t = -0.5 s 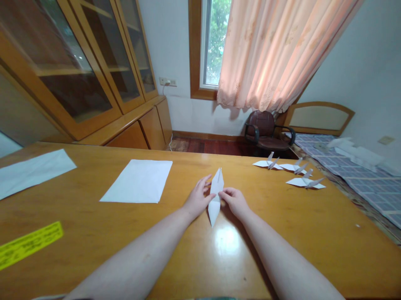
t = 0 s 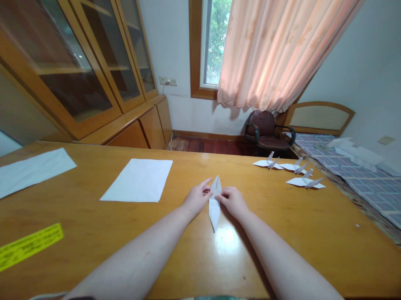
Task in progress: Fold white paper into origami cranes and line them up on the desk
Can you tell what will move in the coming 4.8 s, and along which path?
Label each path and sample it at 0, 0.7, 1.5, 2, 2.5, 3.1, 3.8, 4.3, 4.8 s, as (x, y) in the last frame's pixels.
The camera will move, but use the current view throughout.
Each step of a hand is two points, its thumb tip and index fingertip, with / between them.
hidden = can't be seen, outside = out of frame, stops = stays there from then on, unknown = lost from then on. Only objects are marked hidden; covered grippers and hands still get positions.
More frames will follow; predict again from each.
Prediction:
white origami crane: (215, 203) (215, 202) (214, 188) stops
left hand: (212, 193)/(214, 179) (210, 194)/(213, 181) (213, 200)/(213, 194) (212, 196)/(210, 196) (211, 194)/(211, 182) (210, 194)/(213, 186) (211, 194)/(211, 186) (212, 194)/(211, 186) (212, 195)/(214, 192)
right hand: (217, 195)/(220, 201) (218, 196)/(220, 193) (219, 198)/(216, 196) (218, 195)/(217, 196) (219, 194)/(220, 198) (219, 195)/(217, 186) (218, 194)/(219, 191) (220, 191)/(219, 194) (221, 192)/(220, 196)

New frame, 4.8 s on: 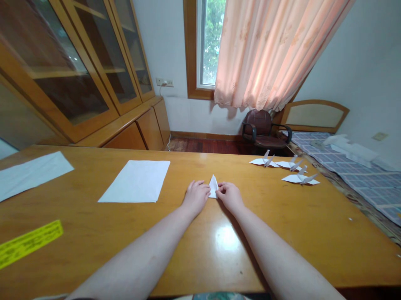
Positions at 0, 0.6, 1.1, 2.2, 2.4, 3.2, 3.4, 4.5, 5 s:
right hand: (218, 191)/(217, 195) (218, 190)/(218, 189) (217, 192)/(213, 185) (214, 196)/(215, 183) (213, 196)/(214, 184) (215, 192)/(218, 176) (215, 192)/(214, 185) (217, 189)/(220, 187) (218, 189)/(221, 187)

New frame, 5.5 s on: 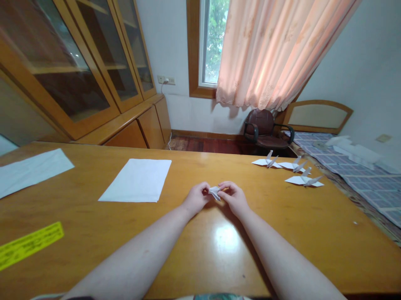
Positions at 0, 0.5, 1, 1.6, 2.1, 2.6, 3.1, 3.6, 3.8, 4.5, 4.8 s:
white origami crane: (214, 193) (214, 193) (215, 189) (216, 188) (215, 195) (213, 199) (216, 193) (216, 188) (216, 188) (212, 195) (218, 185)
left hand: (216, 195)/(211, 195) (216, 195)/(211, 197) (216, 195)/(213, 191) (215, 193)/(216, 179) (215, 191)/(215, 186) (210, 184)/(209, 188) (214, 187)/(211, 186) (215, 190)/(213, 190) (217, 195)/(216, 192) (209, 183)/(208, 186) (212, 188)/(209, 178)
right hand: (218, 193)/(220, 190) (218, 192)/(221, 191) (218, 193)/(215, 193) (217, 191)/(218, 198) (214, 196)/(215, 200) (213, 203)/(216, 204) (213, 202)/(214, 198) (214, 199)/(213, 201) (213, 198)/(213, 201) (213, 207)/(212, 209) (215, 195)/(214, 199)

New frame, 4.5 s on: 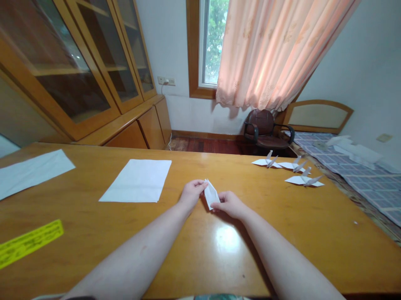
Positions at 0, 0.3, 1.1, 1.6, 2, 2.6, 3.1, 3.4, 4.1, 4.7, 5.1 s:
white origami crane: (211, 195) (218, 185) (217, 188) (217, 191) (218, 190) (216, 189) (213, 191) (214, 190) (215, 190) (214, 186) (213, 185)
left hand: (208, 183)/(207, 186) (212, 188)/(208, 178) (214, 193)/(214, 193) (210, 195)/(216, 197) (213, 188)/(211, 189) (214, 189)/(212, 191) (217, 191)/(214, 192) (215, 190)/(212, 192) (213, 190)/(210, 189) (214, 189)/(218, 188) (212, 186)/(214, 186)
right hand: (212, 207)/(212, 209) (214, 195)/(214, 199) (223, 186)/(218, 198) (218, 190)/(218, 198) (217, 189)/(215, 196) (216, 189)/(219, 197) (215, 190)/(217, 197) (216, 189)/(218, 197) (217, 190)/(218, 193) (217, 192)/(213, 188) (217, 191)/(218, 185)

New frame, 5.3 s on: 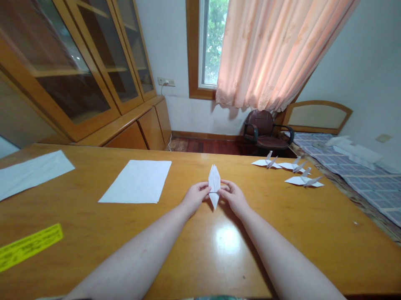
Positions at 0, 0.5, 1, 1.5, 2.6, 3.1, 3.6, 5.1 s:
white origami crane: (214, 187) (215, 187) (214, 188) (215, 191) (215, 194) (215, 193) (217, 193) (222, 207)
left hand: (214, 188)/(215, 184) (213, 188)/(209, 179) (212, 188)/(211, 187) (210, 193)/(212, 193) (217, 192)/(215, 191) (217, 191)/(214, 194) (215, 189)/(215, 193) (213, 191)/(214, 187)
right hand: (219, 190)/(221, 182) (219, 190)/(222, 183) (219, 189)/(218, 186) (217, 191)/(218, 191) stops

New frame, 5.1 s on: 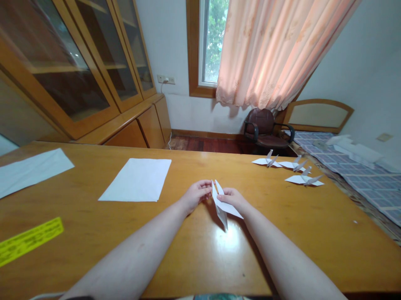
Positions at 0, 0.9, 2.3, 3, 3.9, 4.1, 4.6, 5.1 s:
white origami crane: (222, 205) (221, 205) (219, 205) (217, 207) (218, 205) (220, 199) (216, 193) (219, 189)
left hand: (214, 190)/(214, 185) (211, 188)/(210, 187) (210, 185)/(208, 190) (210, 185)/(209, 190) (212, 188)/(210, 193) (208, 182)/(208, 187) (218, 193)/(219, 193) (217, 191)/(216, 193)

